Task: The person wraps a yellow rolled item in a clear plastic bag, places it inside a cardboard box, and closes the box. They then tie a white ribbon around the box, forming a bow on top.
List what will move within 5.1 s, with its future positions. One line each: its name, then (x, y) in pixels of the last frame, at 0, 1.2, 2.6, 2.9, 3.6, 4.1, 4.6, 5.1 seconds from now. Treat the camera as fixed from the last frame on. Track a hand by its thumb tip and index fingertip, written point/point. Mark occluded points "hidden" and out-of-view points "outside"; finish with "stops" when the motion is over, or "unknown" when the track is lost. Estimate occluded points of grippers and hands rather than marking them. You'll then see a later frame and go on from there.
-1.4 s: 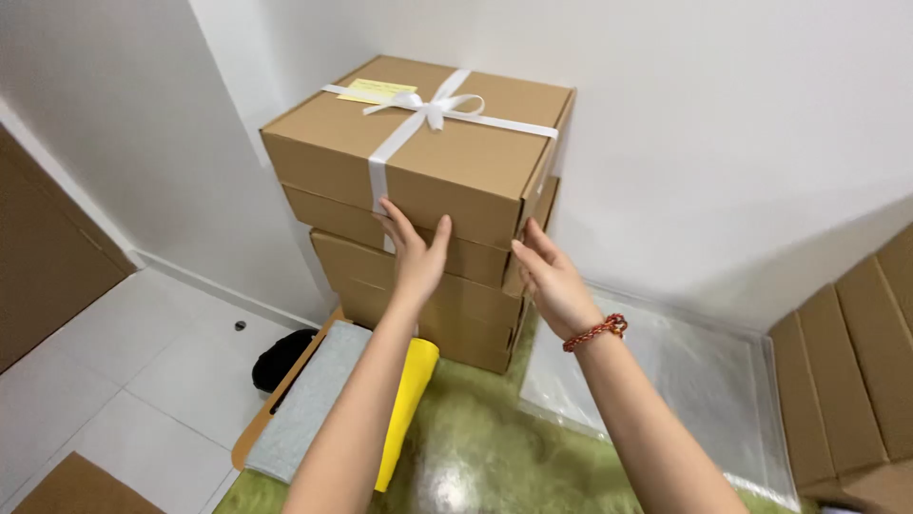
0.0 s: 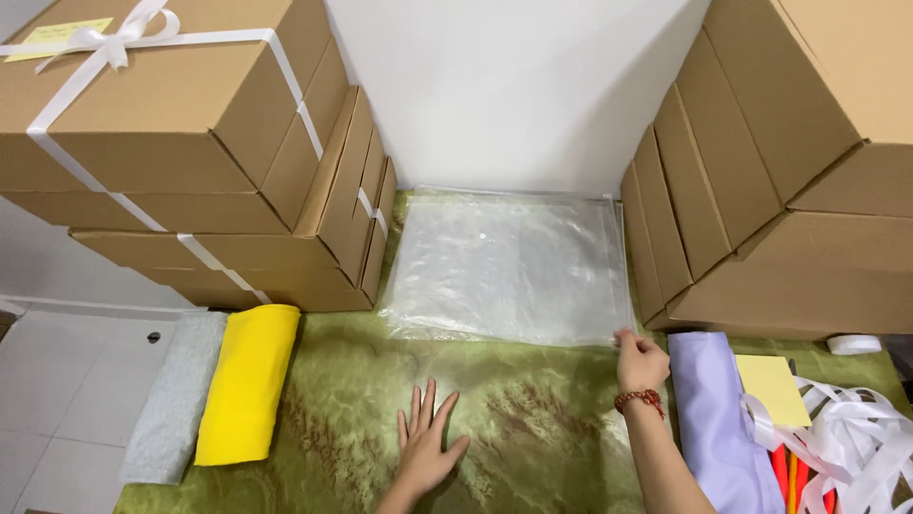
clear plastic zip bag: (511, 268) (513, 336) (541, 335) (538, 337) (535, 333) (534, 331) (532, 331) (522, 332)
left hand: (468, 438)/(453, 390) (485, 433)/(474, 401) (502, 450)/(504, 449) (500, 453)/(503, 453) (503, 465)/(500, 458) stops
right hand: (627, 328)/(618, 341) (578, 420)/(573, 422) (541, 447)/(540, 450) (540, 450)/(540, 452) (585, 435)/(584, 440) (678, 432)/(659, 427) (651, 427)/(649, 422) (617, 428)/(620, 429)

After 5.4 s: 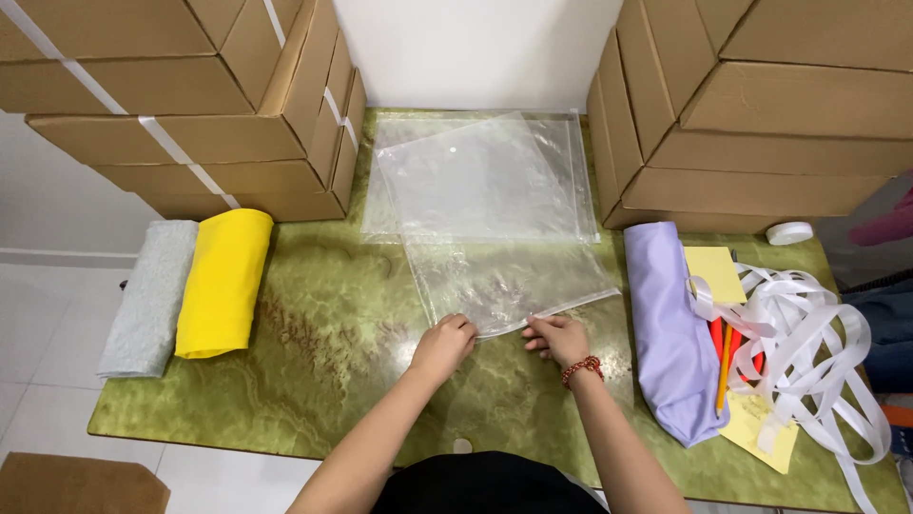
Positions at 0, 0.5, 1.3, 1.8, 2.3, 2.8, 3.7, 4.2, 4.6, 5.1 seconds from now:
yellow rolled cloth: (224, 283) (224, 283) (224, 283) (224, 283) (233, 278) (248, 268) (278, 277) (328, 328) (325, 328) (367, 309)
left hand: (470, 339)/(470, 337) (464, 313)/(459, 311) (446, 311)/(440, 309) (368, 300)/(369, 297) (261, 309)/(202, 292) (283, 327)/(237, 305) (296, 304)/(294, 314) (329, 345)/(299, 336) (328, 299)/(310, 312) (383, 308)/(354, 274)
right hand: (530, 320)/(534, 325) (492, 325)/(491, 314) (463, 300)/(478, 252) (444, 315)/(460, 260) (444, 345)/(465, 267) (463, 313)/(470, 331) (435, 330)/(443, 332) (434, 339)/(452, 353) (333, 315)/(363, 286) (393, 256)/(412, 267)

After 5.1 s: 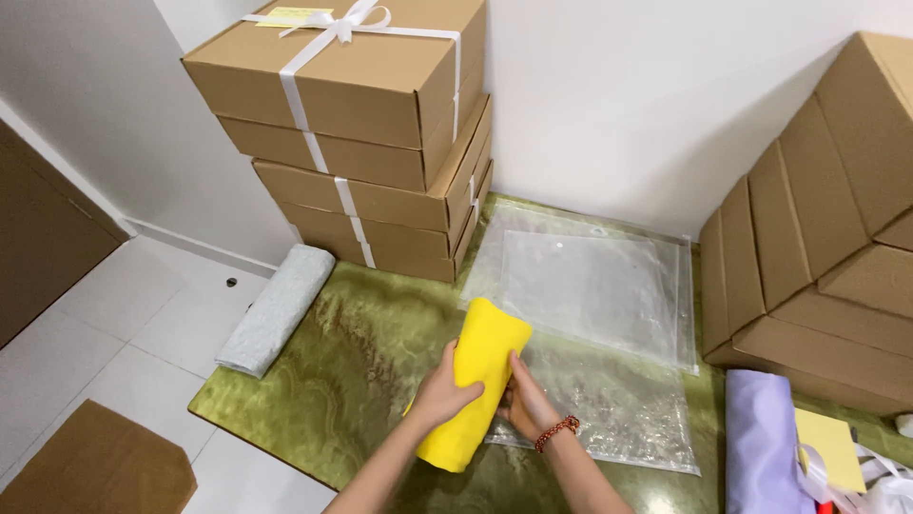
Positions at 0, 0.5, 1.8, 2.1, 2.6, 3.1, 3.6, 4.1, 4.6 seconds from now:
yellow rolled cloth: (472, 383) (601, 390) (651, 427) (652, 435) (653, 458) (652, 470) (645, 465) (593, 483) (583, 489)
left hand: (485, 386)/(460, 343) (611, 377)/(588, 333) (534, 444)/(531, 440) (529, 446)/(527, 444) (522, 458)/(517, 452) (524, 451)/(518, 445) (526, 438)/(537, 436) (515, 389)/(541, 346) (526, 379)/(559, 324)
right hand: (509, 339)/(513, 351) (648, 361)/(613, 351) (673, 421)/(655, 417) (676, 428)/(659, 423) (675, 446)/(658, 444) (672, 461)/(654, 459) (669, 463)/(649, 456) (613, 474)/(592, 460) (605, 477)/(582, 445)

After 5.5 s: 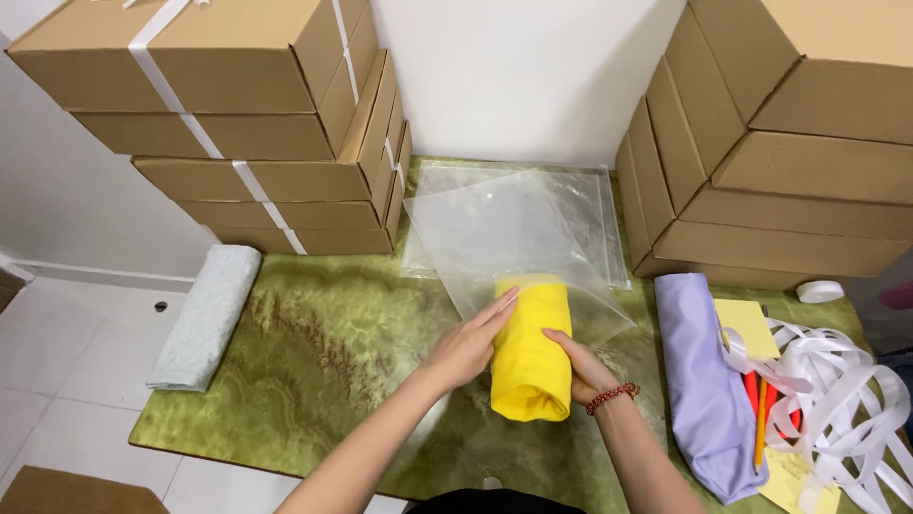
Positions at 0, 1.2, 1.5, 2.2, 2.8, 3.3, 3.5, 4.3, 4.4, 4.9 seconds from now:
clear plastic zip bag: (514, 260) (535, 241) (551, 242) (549, 261) (554, 291) (558, 309) (558, 311) (547, 321) (542, 321) (546, 310)
yellow rolled cloth: (532, 348) (538, 245) (551, 251) (515, 197) (523, 229) (519, 234) (519, 237) (529, 251) (525, 244) (524, 238)
left hand: (483, 343)/(517, 300) (463, 282)/(468, 301) (492, 309)/(490, 312) (463, 380)/(480, 372) (466, 404)/(489, 391) (475, 322)/(478, 312) (472, 328)/(476, 317) (485, 366)/(478, 350) (481, 363)/(471, 347) (470, 364)/(452, 336)
right hand: (547, 329)/(541, 339) (542, 251)/(533, 247) (553, 254)/(544, 256) (510, 206)/(504, 202) (552, 223)/(531, 234) (541, 237)/(548, 228) (544, 247)/(561, 228) (511, 283)/(506, 284) (498, 275)/(496, 269) (547, 467)/(519, 439)

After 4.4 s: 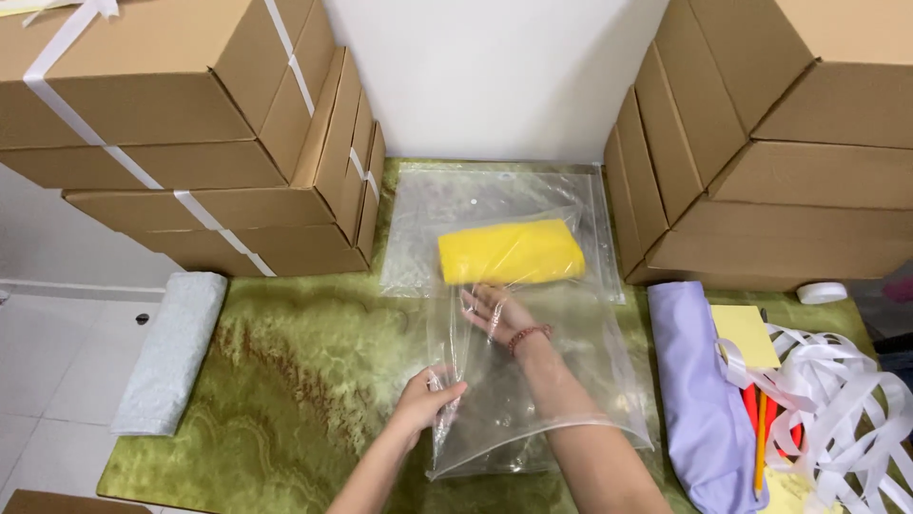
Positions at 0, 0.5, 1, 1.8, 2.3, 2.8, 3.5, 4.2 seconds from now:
left hand: (463, 391)/(454, 370) (453, 388)/(435, 355) (489, 270)/(467, 238) (513, 256)/(492, 221) (513, 288)/(513, 249) (509, 311)/(511, 291) (470, 340)/(448, 306) (474, 458)/(484, 415)
right hand: (481, 290)/(479, 282) (533, 512)/(504, 476) (532, 249)/(535, 222) (532, 222)/(547, 218) (510, 279)/(515, 253) (517, 312)/(517, 289) (587, 336)/(606, 309) (606, 411)/(611, 384)

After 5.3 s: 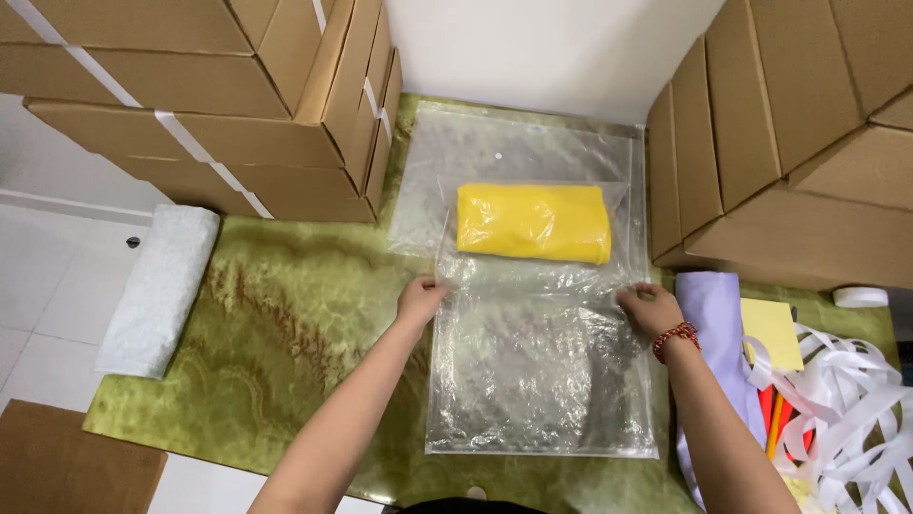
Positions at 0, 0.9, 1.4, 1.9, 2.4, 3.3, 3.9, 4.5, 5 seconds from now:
clear plastic zip bag: (539, 306) (548, 229) (513, 320) (518, 348) (518, 355) (515, 357) (516, 336) (514, 329) (516, 328)
yellow rolled cloth: (534, 223) (538, 217) (510, 284) (518, 317) (520, 325) (518, 328) (512, 312) (514, 302) (516, 299)
left hand: (453, 287)/(444, 281) (446, 195)/(447, 202) (406, 348)/(407, 353) (403, 374)/(399, 381) (402, 384)/(397, 390) (423, 329)/(420, 327) (425, 313)/(420, 315) (428, 316)/(427, 321) (427, 317)/(423, 323)
right hand: (608, 296)/(625, 292) (688, 235)/(680, 248) (607, 379)/(609, 389) (611, 441)/(613, 444) (615, 405)/(614, 413) (616, 345)/(622, 348) (616, 296)/(623, 300) (607, 343)/(615, 345) (620, 356)/(620, 361)

